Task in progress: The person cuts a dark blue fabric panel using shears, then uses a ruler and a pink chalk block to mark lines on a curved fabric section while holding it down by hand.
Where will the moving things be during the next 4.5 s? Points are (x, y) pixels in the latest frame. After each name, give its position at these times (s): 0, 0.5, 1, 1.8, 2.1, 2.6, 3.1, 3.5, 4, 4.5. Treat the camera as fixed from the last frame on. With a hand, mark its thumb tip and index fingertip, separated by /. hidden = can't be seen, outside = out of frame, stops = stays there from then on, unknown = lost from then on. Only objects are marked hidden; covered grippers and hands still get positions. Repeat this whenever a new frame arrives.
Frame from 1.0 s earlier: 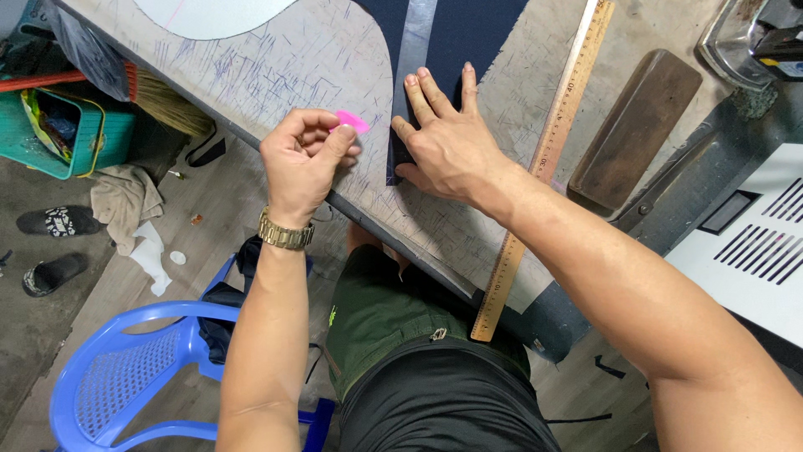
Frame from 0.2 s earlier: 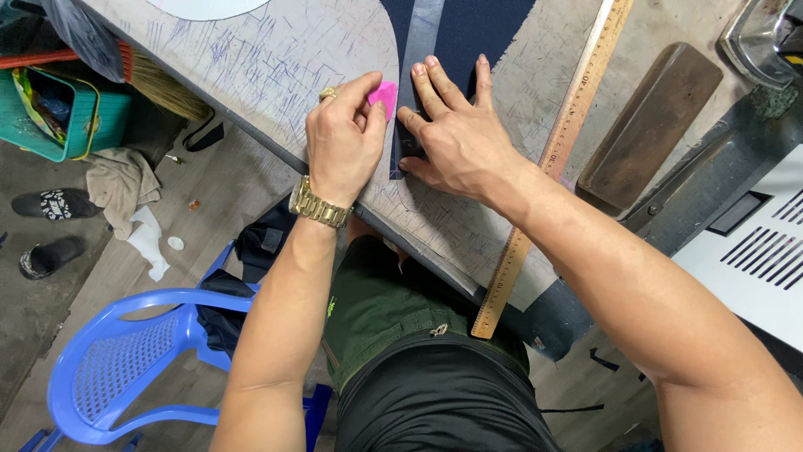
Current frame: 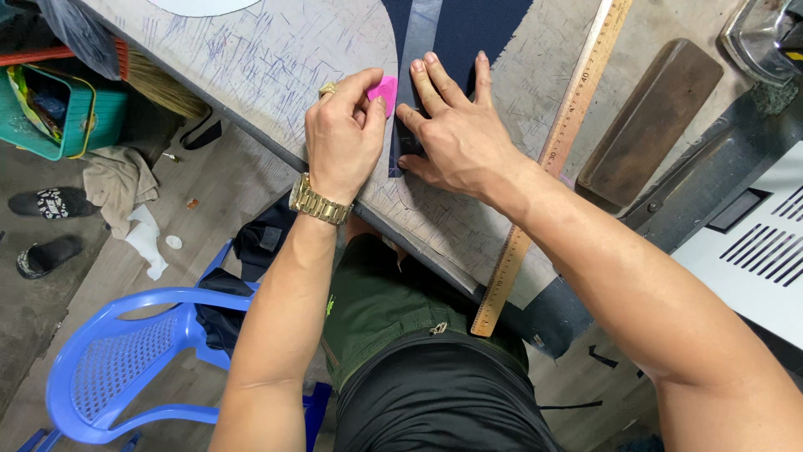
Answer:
pink tailor's chalk: (384, 92) (384, 92) (382, 113) (382, 158) (384, 188) (390, 232) (459, 167) (441, 171) (493, 187) (493, 187)
clear plastic curved ruler: (417, 53) (417, 53) (417, 53) (417, 53) (417, 53) (417, 53) (454, 16) outside outside outside
long wooden ruler: (555, 151) (555, 151) (555, 151) (555, 151) (555, 151) (555, 151) (555, 151) (555, 151) (569, 138) (574, 147)
left hand: (378, 99)/(382, 75) (378, 98)/(380, 74) (374, 121)/(378, 97) (378, 164)/(380, 147) (380, 193)/(382, 176) (386, 243)/(380, 224) (406, 203)/(367, 170) (354, 173)/(357, 156) outside outside
right hand: (405, 165)/(399, 103) (408, 166)/(398, 103) (407, 165)/(397, 104) (405, 166)/(402, 107) (405, 165)/(401, 106) (418, 192)/(419, 139) (475, 165)/(469, 179) (456, 164)/(445, 174) (511, 174)/(520, 188) (447, 75)/(479, 65)

